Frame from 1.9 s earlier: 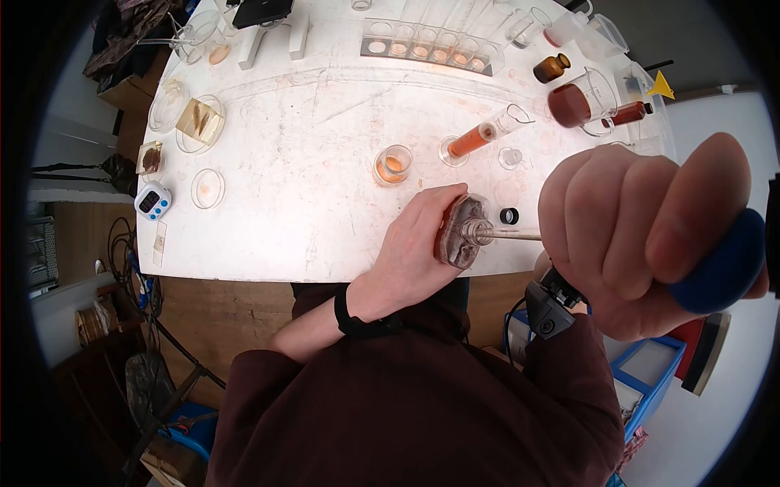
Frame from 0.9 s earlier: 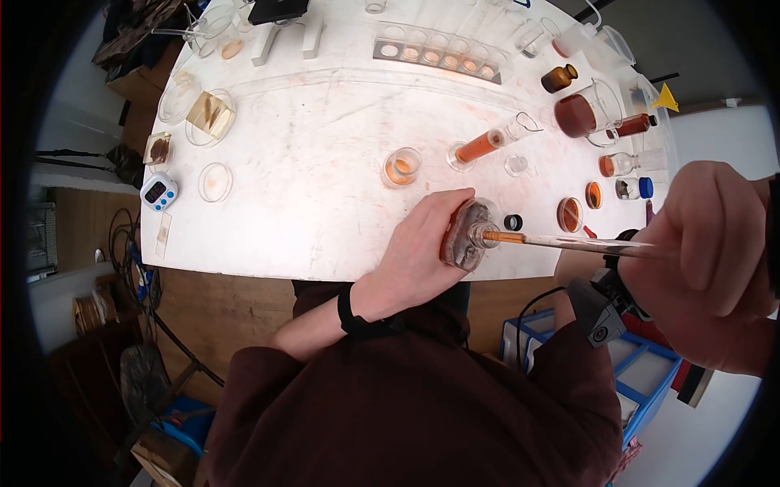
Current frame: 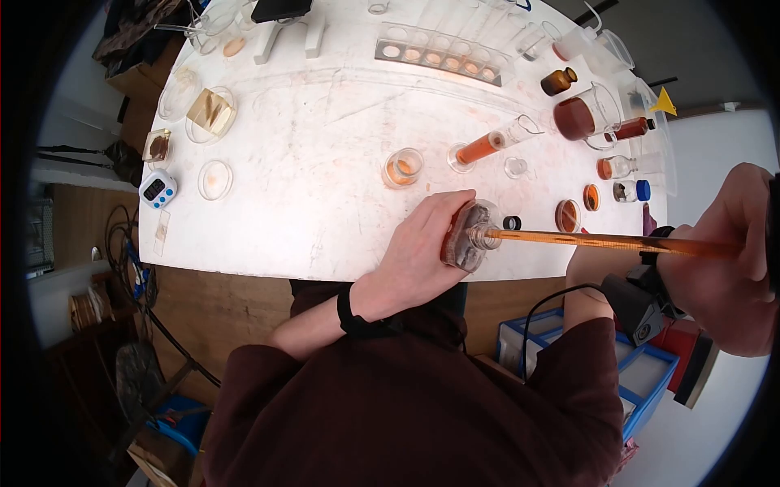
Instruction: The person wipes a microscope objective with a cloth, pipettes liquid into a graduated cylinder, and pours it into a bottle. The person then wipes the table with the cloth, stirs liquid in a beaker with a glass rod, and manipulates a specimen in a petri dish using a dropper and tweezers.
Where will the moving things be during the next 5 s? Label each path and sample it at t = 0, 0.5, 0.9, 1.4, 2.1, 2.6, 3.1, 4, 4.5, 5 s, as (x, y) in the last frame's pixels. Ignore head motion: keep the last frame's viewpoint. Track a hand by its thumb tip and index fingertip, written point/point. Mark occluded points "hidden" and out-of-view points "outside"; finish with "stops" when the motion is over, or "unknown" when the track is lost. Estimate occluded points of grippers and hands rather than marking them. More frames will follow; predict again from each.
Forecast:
glass pipette with blue bulb: (622, 242) (634, 235) (679, 235) (687, 231) (653, 199) (652, 105) hidden hidden hidden hidden

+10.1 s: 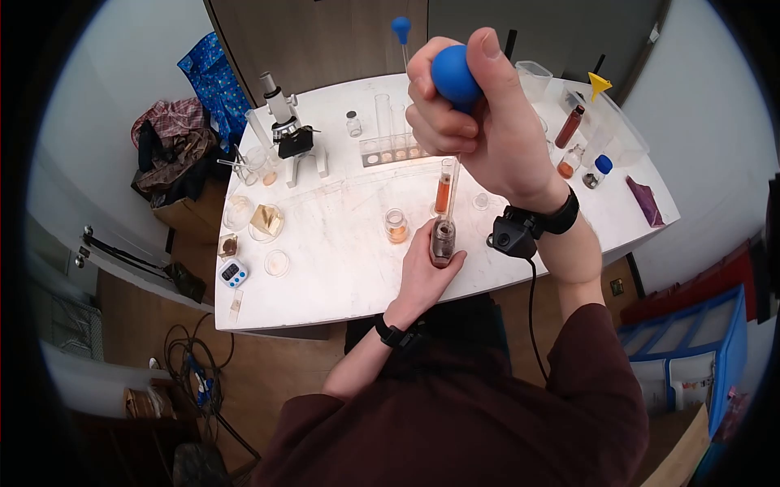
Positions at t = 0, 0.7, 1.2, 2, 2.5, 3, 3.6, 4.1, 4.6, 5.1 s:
glass pipette with blue bulb: (455, 180) (451, 160) (454, 157) (457, 164) (464, 157) (465, 162) (501, 138) (529, 146) (531, 157) (444, 156)
right hand: (493, 21)/(421, 100) (516, 17)/(447, 77) (518, 18)/(452, 80) (472, 15)/(423, 95) (507, 42)/(441, 131) (495, 19)/(430, 106) outside/(538, 26) (659, 21)/(627, 34) (642, 42)/(610, 50) (532, 82)/(456, 133)

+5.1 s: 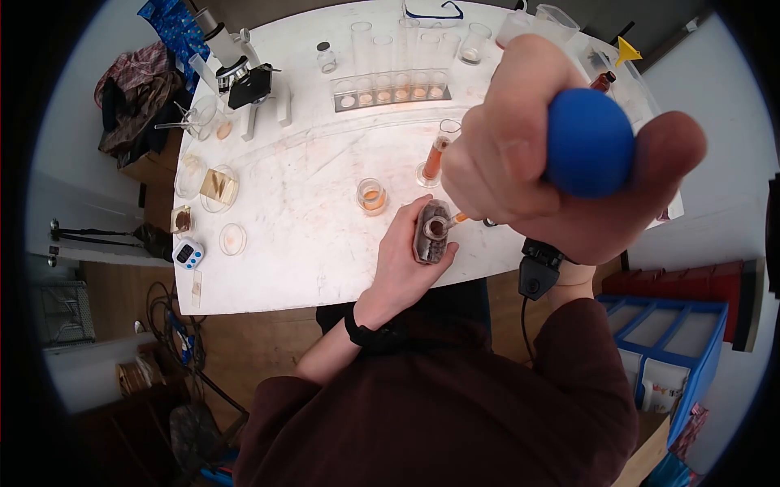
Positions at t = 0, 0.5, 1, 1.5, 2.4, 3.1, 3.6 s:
glass pipette with blue bulb: (469, 213) (444, 233) (439, 220) (445, 221) (533, 191) (585, 182) (580, 183)
right hand: (711, 119)/(504, 148) (659, 161)/(452, 160) (660, 86)/(488, 148) (600, 48)/(465, 122) (722, 74)/(680, 93) unknown

